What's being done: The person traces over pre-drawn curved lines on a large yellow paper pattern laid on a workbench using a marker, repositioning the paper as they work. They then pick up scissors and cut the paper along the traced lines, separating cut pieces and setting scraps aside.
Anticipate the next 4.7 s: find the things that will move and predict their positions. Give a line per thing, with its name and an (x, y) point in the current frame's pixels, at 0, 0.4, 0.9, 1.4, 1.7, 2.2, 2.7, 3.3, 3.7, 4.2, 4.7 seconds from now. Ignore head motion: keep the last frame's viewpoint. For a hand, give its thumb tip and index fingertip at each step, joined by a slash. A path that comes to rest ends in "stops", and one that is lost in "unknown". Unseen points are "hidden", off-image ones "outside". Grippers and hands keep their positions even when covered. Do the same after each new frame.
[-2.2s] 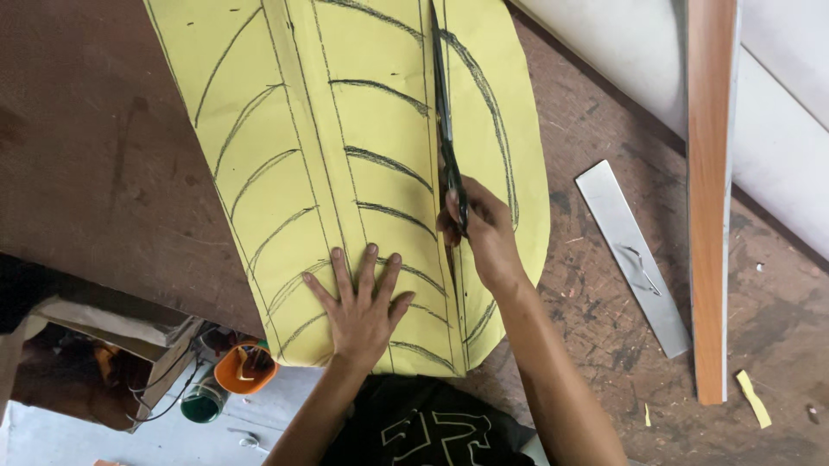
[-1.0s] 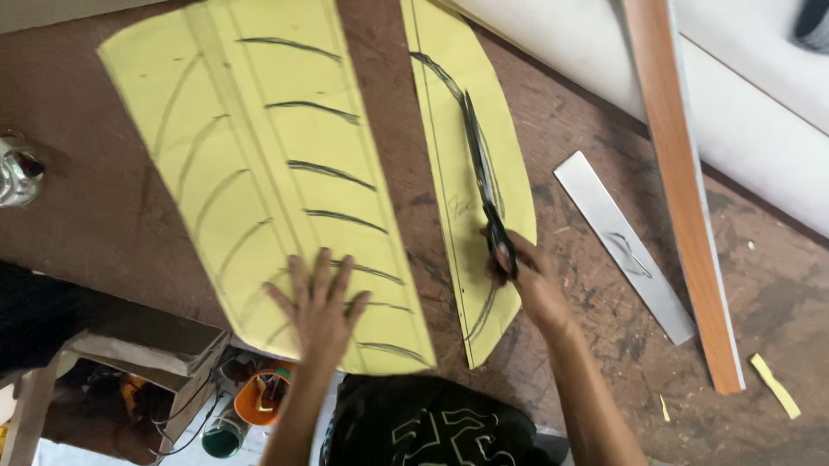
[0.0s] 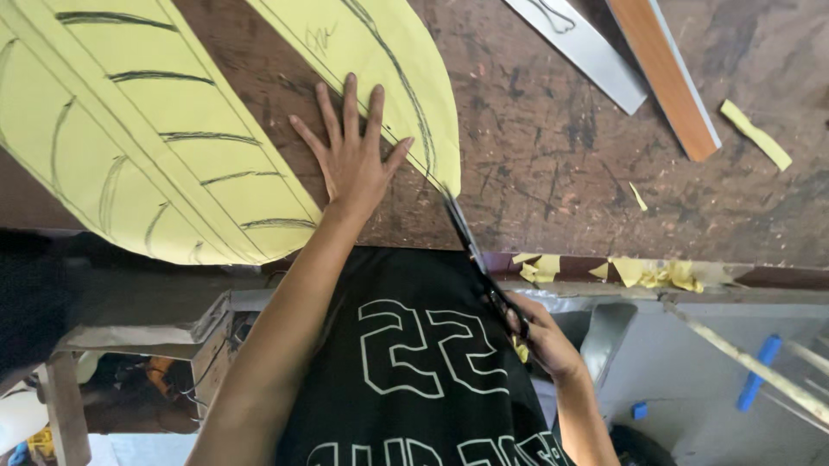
black tailor's scissors: (477, 261) (456, 255) (438, 244) (444, 238) (451, 227) (464, 211) (464, 194) (458, 158) (455, 143) (449, 119) (448, 103)
leaf-shaped yellow paper piece: (347, 52) (371, 70) (376, 57) stops
curved yellow paper strip: (412, 45) (428, 75) (427, 29) stops
right hand: (505, 314)/(489, 295) (474, 312)/(455, 294) (443, 296)/(427, 276) (449, 291)/(438, 272) (460, 280)/(451, 268) (480, 261)/(470, 248) (485, 241)/(476, 230) (484, 212)/(472, 202) (482, 192)/(474, 190) (483, 165)/(472, 165) (483, 142)/(468, 139)

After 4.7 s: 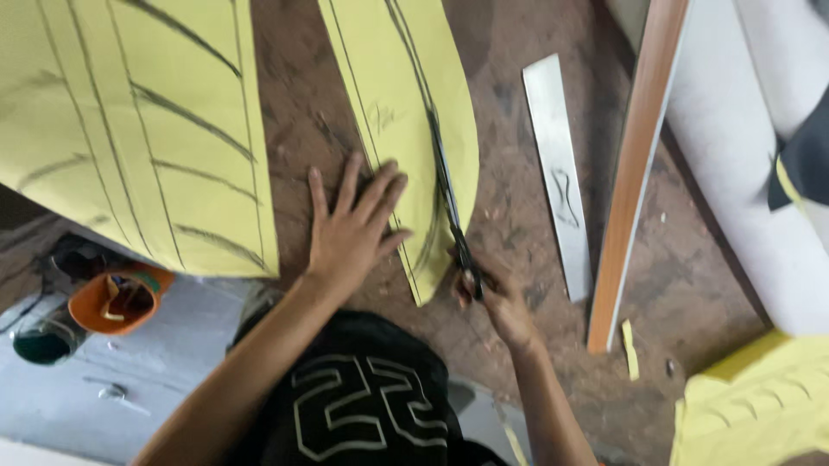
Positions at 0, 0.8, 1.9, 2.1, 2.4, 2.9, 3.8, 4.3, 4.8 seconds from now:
black tailor's scissors: (452, 216) (452, 202) (455, 142) (454, 134) (462, 137) (451, 102) (456, 60) (459, 26) outside
left hand: (409, 234)/(399, 178) (398, 154)/(365, 36) (395, 132)/(359, 7) stops
right hand: (464, 272)/(451, 254) (463, 261)/(450, 244) (482, 204)/(464, 188) (482, 191)/(461, 178) (496, 197)/(473, 183) (487, 168)/(466, 154) (510, 126)/(487, 107) (529, 94)/(504, 63) (534, 62)/(495, 38)

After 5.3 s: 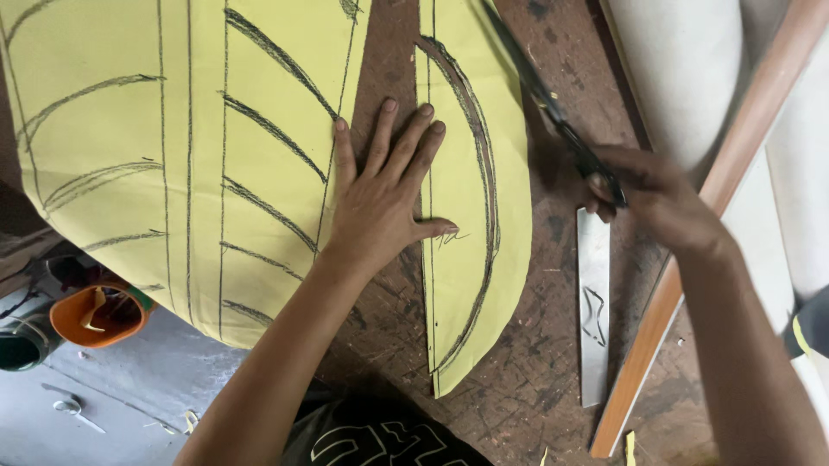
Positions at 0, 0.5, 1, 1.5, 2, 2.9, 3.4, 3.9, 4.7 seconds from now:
black tailor's scissors: (549, 106) (544, 359) (520, 382) (519, 393) stops
leaf-shaped yellow paper piece: (457, 214) (434, 228) (472, 288) (468, 383) stops
curved yellow paper strip: (510, 162) (512, 200) (534, 267) (519, 342) stops
short black marker: outside outside outside outside outside outside hidden hidden (493, 389)
left hand: (455, 236)/(435, 128) (452, 322)/(453, 236) (460, 347)/(489, 276) (426, 397)/(467, 347) (431, 178)/(451, 135) (504, 170)/(478, 150) unknown
right hand: (602, 193)/(573, 174) (516, 403)/(517, 381) (483, 417)/(509, 404) (526, 441)/(559, 444) (547, 437)/(557, 433) (566, 462)/(577, 461) unknown

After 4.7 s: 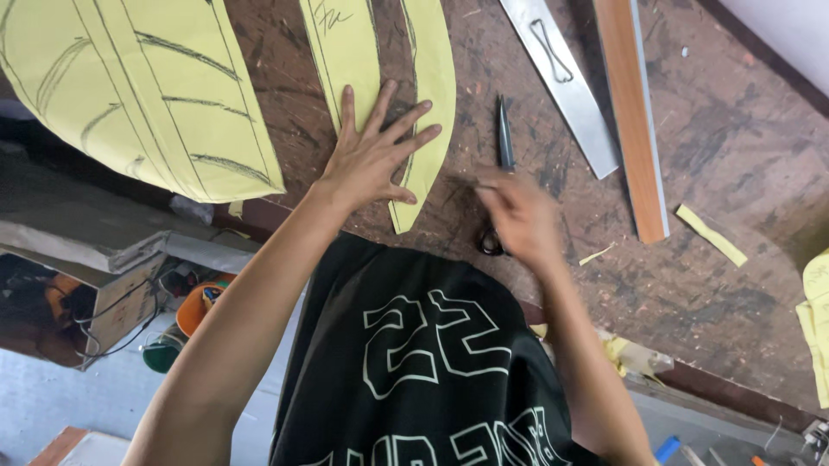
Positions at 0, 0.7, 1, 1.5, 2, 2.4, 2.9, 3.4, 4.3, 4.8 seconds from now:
leaf-shaped yellow paper piece: (347, 45) (347, 45) (347, 45) (347, 45) (347, 45) (347, 45) (347, 45) (347, 45) (369, 59) (360, 67)
curved yellow paper strip: (435, 58) (435, 58) (435, 58) (435, 58) (435, 58) (435, 58) (435, 58) (435, 58) outside (399, 17)
short black marker: (482, 185) (432, 189) (433, 176) (435, 188) (455, 191) (461, 205) (463, 128) hidden hidden hidden
left hand: (408, 210)/(439, 127) (401, 211)/(440, 127) (403, 211)/(441, 127) (402, 210)/(440, 127) (401, 190)/(422, 108) (276, 79)/(246, 18) (355, 127)/(327, 39) (379, 86)/(357, 32) (385, 78)/(339, 40) (359, 104)/(301, 76)
right hand: (501, 196)/(496, 185) (426, 188)/(425, 181) (430, 176)/(428, 168) (431, 183)/(431, 178) (452, 195)/(457, 182) (453, 207)/(458, 193) (459, 134)/(457, 118) (508, 164)/(508, 139) (412, 78)/(439, 62) (401, 137)/(402, 123)

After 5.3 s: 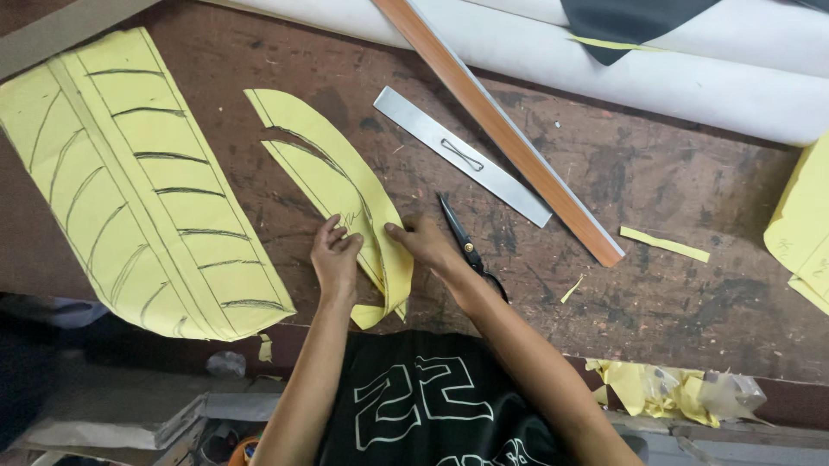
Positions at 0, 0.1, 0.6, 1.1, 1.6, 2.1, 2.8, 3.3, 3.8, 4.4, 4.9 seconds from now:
large yellow paper pattern with rib lines: (136, 192) (136, 192) (136, 192) (136, 192) (136, 192) (138, 198) (273, 174) (285, 179) (289, 197) stops
leaf-shaped yellow paper piece: (337, 207) (337, 206) (333, 217) (390, 255) (283, 255) outside outside stops
curved yellow paper strip: (356, 168) (357, 170) (341, 190) (379, 215) (280, 204) outside (10, 178) stops
short black marker: hidden hidden hidden hidden hidden hidden hidden (301, 221) (290, 204) (285, 209) (295, 215)
left hand: (358, 238)/(336, 216) (358, 237)/(338, 216) (343, 227)/(307, 220) (351, 206)/(298, 186) (180, 172)/(106, 140) outside (268, 270)/(274, 220) (288, 193)/(293, 151) (279, 174)/(290, 143) stops
right hand: (386, 229)/(391, 229) (384, 229)/(390, 224) (375, 239)/(379, 231) (429, 254)/(434, 238) (346, 255)/(342, 255) (249, 256)/(274, 213) (339, 278)/(373, 263) (297, 226)/(299, 211) (286, 206)/(286, 195) (286, 207)/(281, 197) (297, 212)/(295, 206)

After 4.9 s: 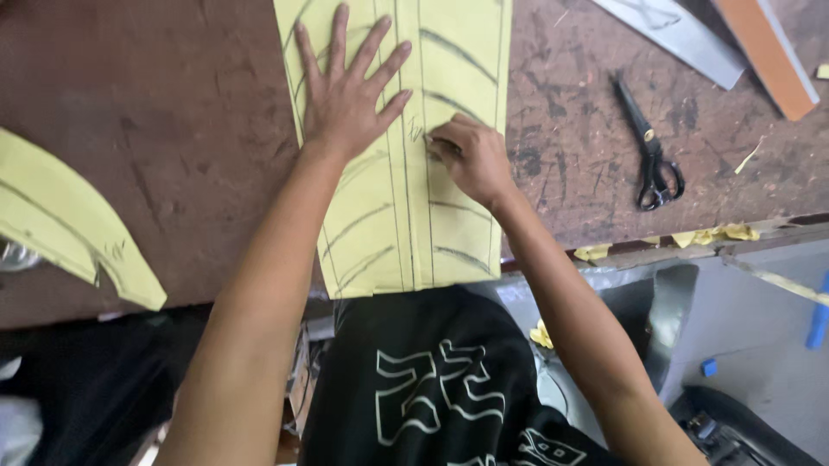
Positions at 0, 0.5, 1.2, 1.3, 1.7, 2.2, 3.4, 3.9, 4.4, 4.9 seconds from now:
black tailor's scissors: (649, 137) (649, 137) (649, 137) (649, 137) (649, 137) (648, 120) (458, 332) (455, 322) (453, 318) (451, 316)
large yellow paper pattern with rib lines: (404, 116) (404, 116) (384, 137) (385, 132) (389, 143) (400, 155) hidden (417, 195) stops
short black marker: (442, 144) (402, 211) (560, 149) (556, 142) (551, 146) stops
left hand: (411, 93)/(409, 41) (409, 92)/(404, 40) (391, 126)/(362, 66) (383, 119)/(353, 63) (350, 197)/(322, 159) (354, 185)/(319, 145) unknown
right hand: (441, 139)/(437, 131) (407, 212)/(404, 202) (543, 166)/(548, 135) (544, 159)/(546, 128) (569, 160)/(577, 131) (651, 186)/(670, 168) (482, 383)/(466, 361) (475, 371)/(462, 348) (473, 368)/(456, 341) (468, 365)/(454, 341)

